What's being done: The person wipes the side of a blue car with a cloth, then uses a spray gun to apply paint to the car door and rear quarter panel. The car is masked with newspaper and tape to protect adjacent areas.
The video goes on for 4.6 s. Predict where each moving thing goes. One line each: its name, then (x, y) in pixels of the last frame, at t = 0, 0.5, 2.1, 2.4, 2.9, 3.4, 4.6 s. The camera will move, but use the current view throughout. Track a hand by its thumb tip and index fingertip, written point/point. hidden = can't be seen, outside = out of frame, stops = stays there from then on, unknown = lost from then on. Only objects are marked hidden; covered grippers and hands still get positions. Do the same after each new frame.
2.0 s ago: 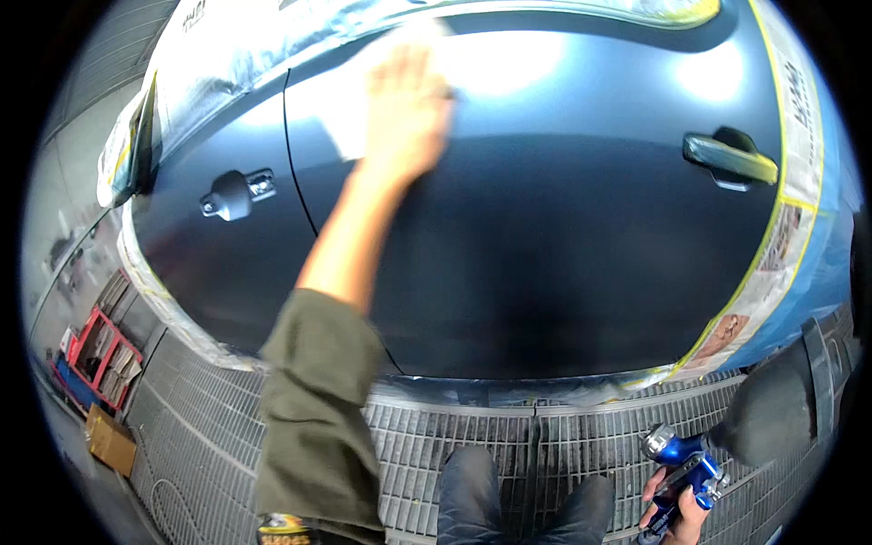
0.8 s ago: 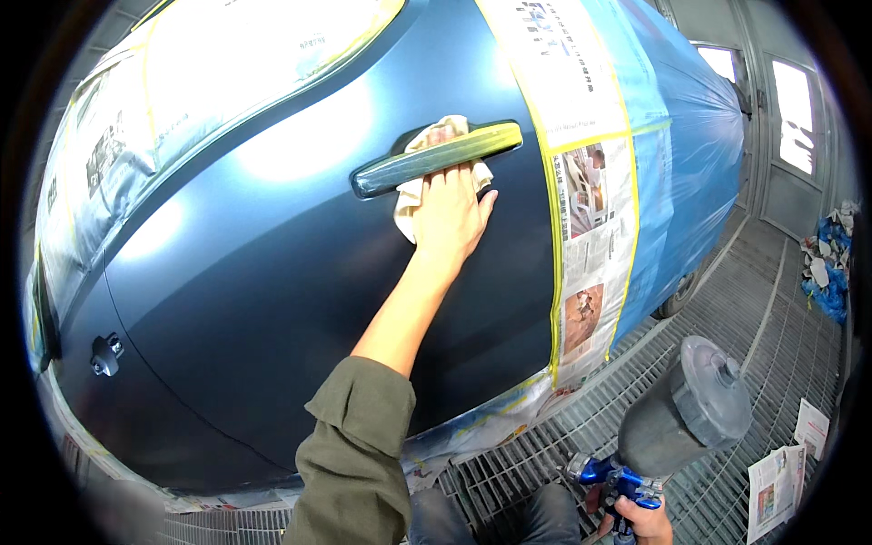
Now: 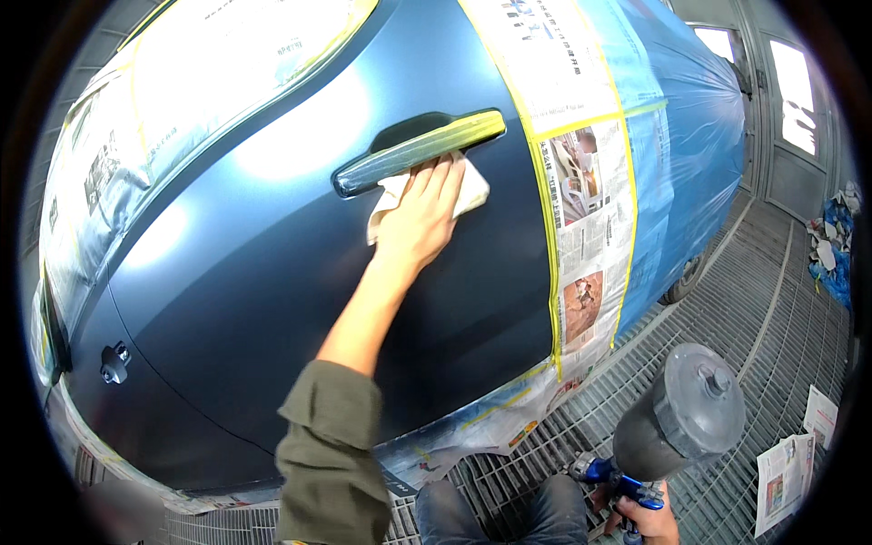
white wiping cloth: (425, 196) (280, 162) (423, 208) (167, 359) (432, 312) (176, 356) (258, 422)
blue spray gun with gray cup: (632, 469) (616, 463) (630, 465) (601, 471) (592, 460) (543, 464) (516, 477)
left hand: (447, 210)/(457, 163) (328, 173)/(343, 139) (462, 244)/(474, 195) (189, 345)/(166, 324) (448, 324)/(433, 283) (191, 316)/(160, 313) (271, 401)/(246, 407)
right hand: (616, 502)/(617, 483) (604, 495)/(599, 482) (615, 502)/(606, 509) (589, 505)/(581, 513) (577, 506)/(580, 497) (536, 507)/(541, 496) (513, 519)/(526, 506)

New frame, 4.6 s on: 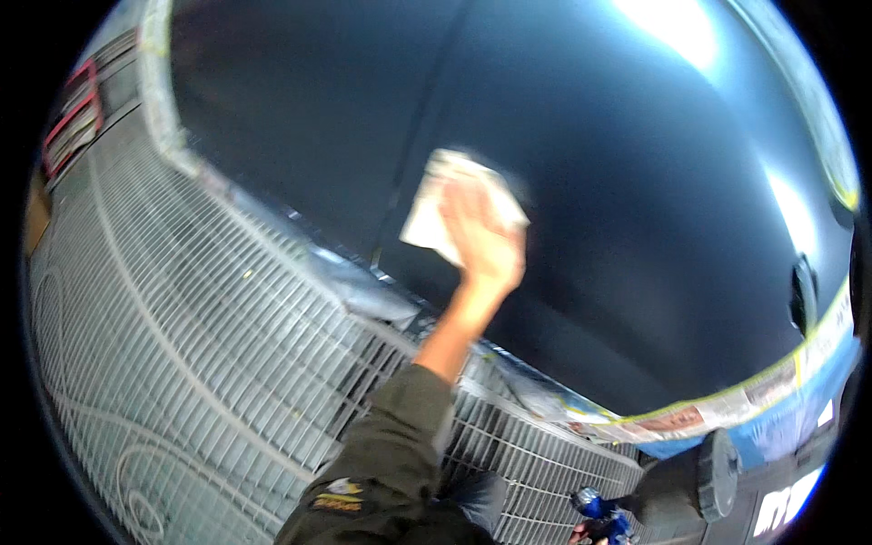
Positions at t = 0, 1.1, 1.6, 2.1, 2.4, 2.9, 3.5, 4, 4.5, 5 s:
white wiping cloth: (456, 204) (628, 327) (675, 344) (697, 356) (717, 352) (663, 366) (588, 380) (546, 346) (597, 350) (525, 320)
blue spray gun with gray cup: (629, 507) (645, 540) (615, 541) (613, 544) outside outside outside outside outside (605, 542)
left hand: (516, 215)/(463, 175) (614, 358)/(652, 341) (656, 370)/(689, 367) (677, 384)/(703, 383) (692, 384)/(721, 379) (635, 392)/(666, 393) (560, 392)/(590, 398) (528, 365)/(559, 369) (575, 372)/(607, 372) (525, 356)/(554, 354)
right hand: (603, 537)/(595, 528) outside/(605, 531) outside/(595, 532) outside/(603, 533) outside/(603, 536) outside/(596, 541) outside outside/(584, 540) outside outside/(574, 542)

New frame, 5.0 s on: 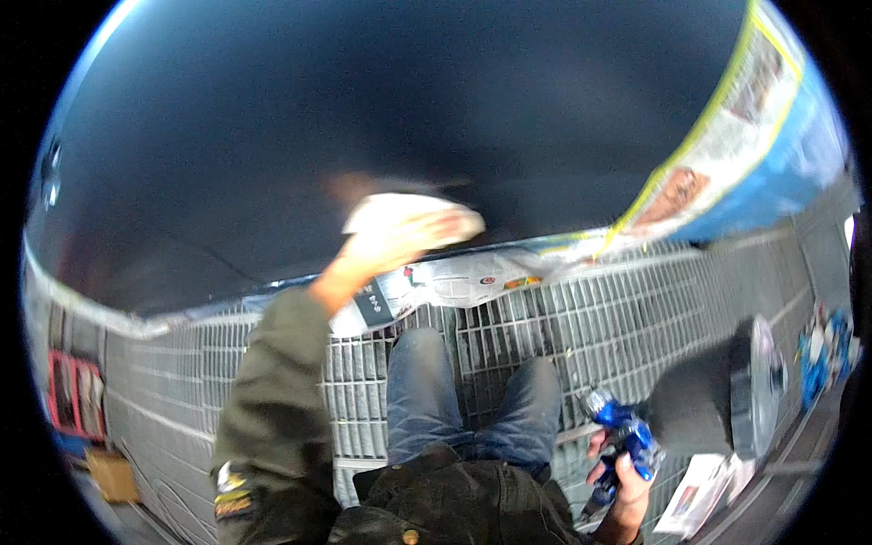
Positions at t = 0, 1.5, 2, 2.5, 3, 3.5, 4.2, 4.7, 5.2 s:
white wiping cloth: (409, 218) (371, 207) (412, 100) (158, 86) (219, 9) (117, 137) (347, 264) (263, 468) outside
blue spray gun with gray cup: (649, 420) (650, 366) (646, 386) (656, 385) (636, 395) (611, 388) (615, 318) hidden hidden
left hand: (440, 248)/(466, 225) (414, 179)/(350, 191) (482, 114)/(403, 52) (224, 9)/(163, 16) outside (135, 89)/(115, 85) (360, 272)/(371, 279) (256, 469)/(277, 475) outside
right hand: (623, 460)/(613, 428) (616, 433)/(607, 408) (606, 461)/(600, 423) (618, 437)/(611, 418) (596, 448)/(592, 430) (571, 456)/(571, 427) (570, 432)/(558, 419) unknown

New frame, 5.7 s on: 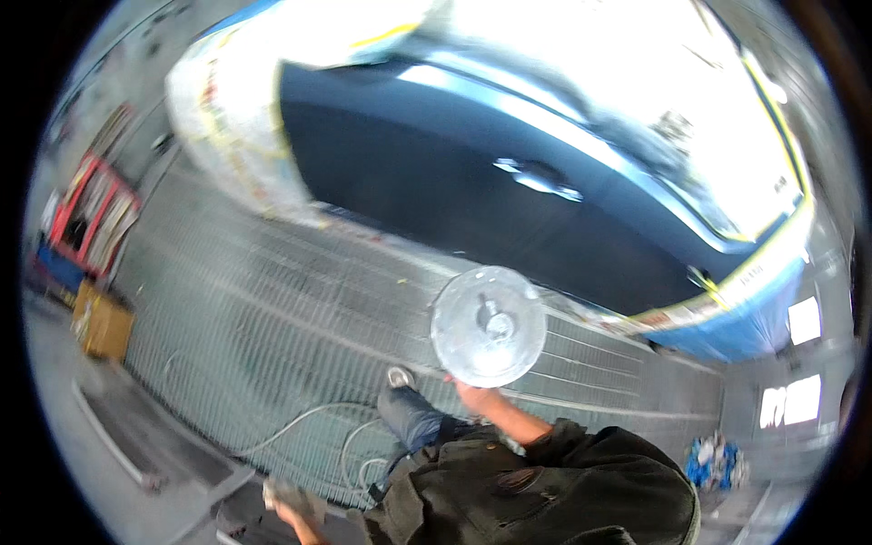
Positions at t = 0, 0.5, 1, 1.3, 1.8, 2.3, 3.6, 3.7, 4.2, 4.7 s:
white wiping cloth: (292, 499) (139, 433) (70, 325) (71, 266) (73, 219) (80, 183) hidden hidden hidden hidden
blue spray gun with gray cup: (485, 341) (227, 237) (147, 171) (128, 149) (121, 123) (109, 127) hidden hidden hidden outside
gray air hose: (311, 410) (164, 413) (111, 339) (80, 288) (65, 236) hidden (149, 299) (150, 303) (259, 371) (448, 408)
left hand: (267, 499)/(269, 489) (122, 445)/(129, 432) (61, 336)/(66, 329) (66, 268)/(71, 269) (67, 217)/(69, 220) (73, 186)/(74, 185) (144, 297)/(151, 292) (142, 306)/(152, 298) (209, 452)/(226, 441) (452, 518)/(454, 493)
right hand: (453, 368)/(446, 358) (225, 269)/(224, 251) (145, 196)/(147, 186) (122, 172)/(126, 165) (115, 139)/(118, 135) (100, 143)/(108, 139) unknown

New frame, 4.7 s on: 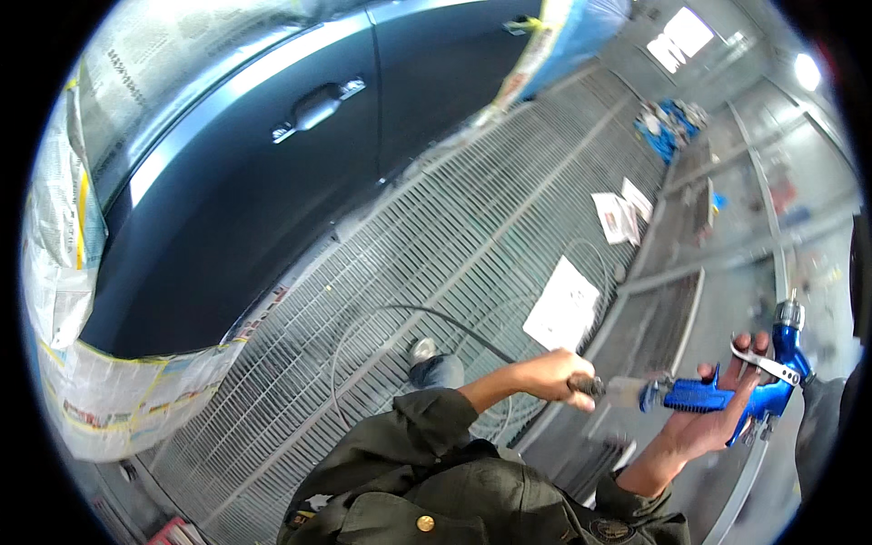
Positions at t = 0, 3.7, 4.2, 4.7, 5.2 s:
blue spray gun with gray cup: (788, 375) (707, 147) (709, 142) (690, 140) (609, 121)
gray air hose: (488, 346) (547, 283) (551, 277) (545, 282) (487, 375)
left hand: (589, 406)/(568, 389) (468, 291)/(459, 293) (469, 279)/(466, 288) (504, 303)/(495, 308) (466, 394)/(462, 406)
right hand: (757, 380)/(770, 345) (692, 148)/(691, 148) (695, 144)/(694, 146) (681, 138)/(676, 139) (611, 137)/(594, 129)

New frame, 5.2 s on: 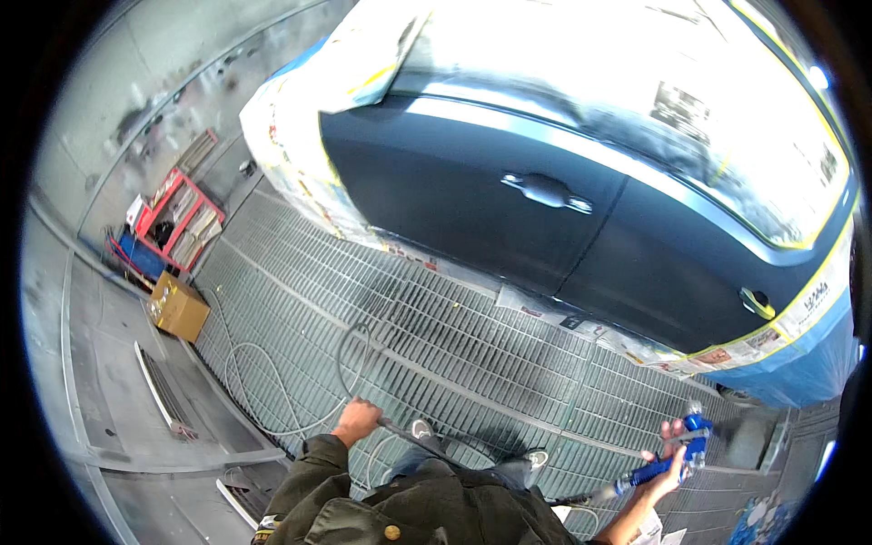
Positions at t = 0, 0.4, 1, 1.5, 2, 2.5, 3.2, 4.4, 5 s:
blue spray gun with gray cup: (703, 436) (585, 324) (480, 247) (434, 287) (442, 295) (392, 266) (489, 323) (455, 282) (384, 239)
gray air hose: (409, 439) (359, 403) (316, 341) (333, 310) (369, 295) (343, 295) (396, 314) (371, 300) (338, 290)
left hand: (386, 422)/(375, 421) (327, 381)/(313, 383) (288, 321)/(275, 327) (318, 287)/(307, 290) (360, 282)/(349, 285) (332, 286)/(323, 290) (380, 307)/(376, 301) (359, 296)/(357, 290) (328, 289)/(322, 285)
right hand: (685, 448)/(687, 430) (553, 349)/(557, 334) (454, 265)/(460, 265) (416, 295)/(421, 297) (428, 300)/(433, 296) (385, 278)/(386, 274) (476, 322)/(475, 325) (440, 294)/(454, 284) (376, 257)/(386, 248)

